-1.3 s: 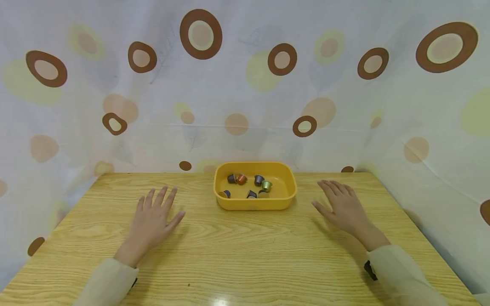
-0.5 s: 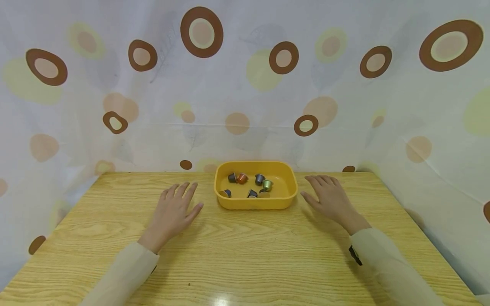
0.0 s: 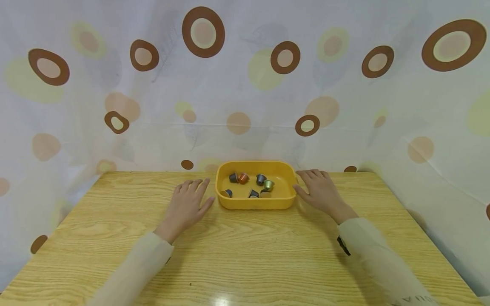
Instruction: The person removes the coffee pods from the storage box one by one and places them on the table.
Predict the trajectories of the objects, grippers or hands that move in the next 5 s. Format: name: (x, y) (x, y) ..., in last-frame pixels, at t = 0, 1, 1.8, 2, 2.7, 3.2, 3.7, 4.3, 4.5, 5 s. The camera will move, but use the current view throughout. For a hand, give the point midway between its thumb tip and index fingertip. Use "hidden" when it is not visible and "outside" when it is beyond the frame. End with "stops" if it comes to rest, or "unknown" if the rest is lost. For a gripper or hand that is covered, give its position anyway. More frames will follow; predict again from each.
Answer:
yellow plastic storage box: (256, 186) (256, 185) (256, 186) (256, 186) (255, 188) (254, 192) (252, 197) (251, 204) (251, 205) (250, 211)
green coffee pod: (269, 184) (269, 184) (269, 184) (269, 184) (267, 188) (266, 192) (265, 196) (264, 203) (265, 205) (265, 209)
black coffee pod with silver lid: (265, 194) (265, 194) (265, 194) (265, 194) (264, 197) (262, 201) (262, 207) (261, 214) (261, 216) (260, 222)
left hand: (219, 188) (229, 181) (229, 181) (229, 181) (226, 185) (225, 188) (222, 194) (219, 201) (219, 203) (217, 207)
right hand: (299, 179) (293, 177) (294, 178) (294, 178) (294, 181) (293, 184) (292, 189) (292, 194) (292, 196) (293, 201)

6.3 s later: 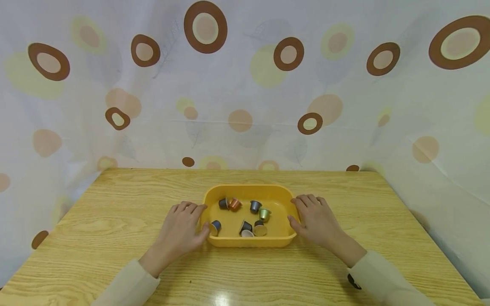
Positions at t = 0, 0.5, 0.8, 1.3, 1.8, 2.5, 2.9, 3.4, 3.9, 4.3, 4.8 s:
left hand: (215, 213) (215, 213) (215, 210) (215, 203) stops
right hand: (294, 207) (294, 207) (293, 204) (285, 198) (276, 198) (271, 205) (268, 209) (267, 211) stops

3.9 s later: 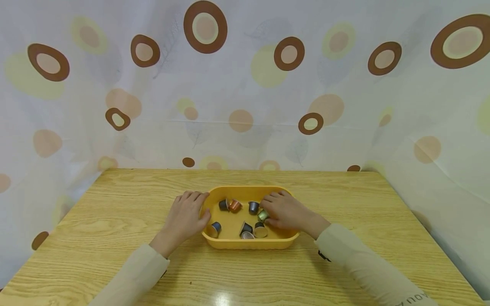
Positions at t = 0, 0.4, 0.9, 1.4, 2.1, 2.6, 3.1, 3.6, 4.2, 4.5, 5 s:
green coffee pod: (263, 216) (263, 216) (265, 217) (265, 215) (272, 211) (276, 205) (282, 197) (291, 191) (302, 192) (305, 196) (309, 202)
right hand: (267, 213) (268, 213) (269, 215) (270, 214) (272, 210) (275, 204) (281, 197) (289, 190) (300, 191) (304, 195) (307, 199)

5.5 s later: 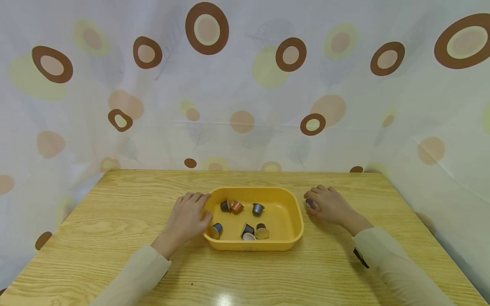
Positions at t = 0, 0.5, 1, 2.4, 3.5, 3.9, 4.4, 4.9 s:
right hand: (309, 202) (309, 202) (309, 198) (284, 201) (267, 222) (266, 227) stops

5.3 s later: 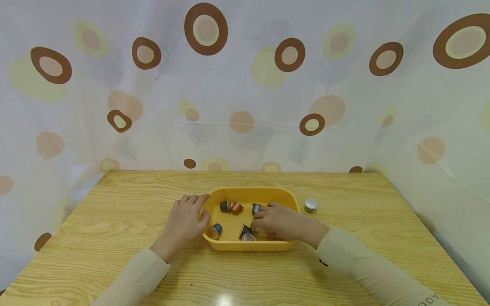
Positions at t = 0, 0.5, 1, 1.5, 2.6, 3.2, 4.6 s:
black coffee pod with silver lid: (260, 233) (261, 234) (261, 233) (265, 229) (277, 216) (287, 204) (323, 203)
right hand: (265, 231) (265, 231) (265, 232) (268, 228) (279, 216) (289, 205) (323, 202)

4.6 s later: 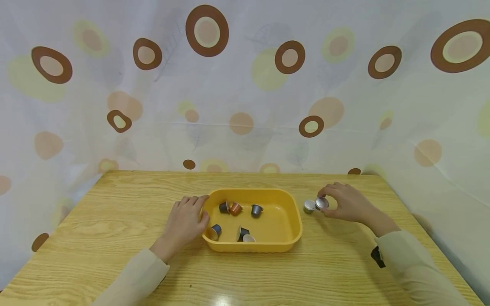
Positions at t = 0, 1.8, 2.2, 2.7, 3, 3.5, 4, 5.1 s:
right hand: (322, 203) (327, 207) (326, 205) (319, 200) (309, 199) (292, 200) (278, 205) (265, 206)

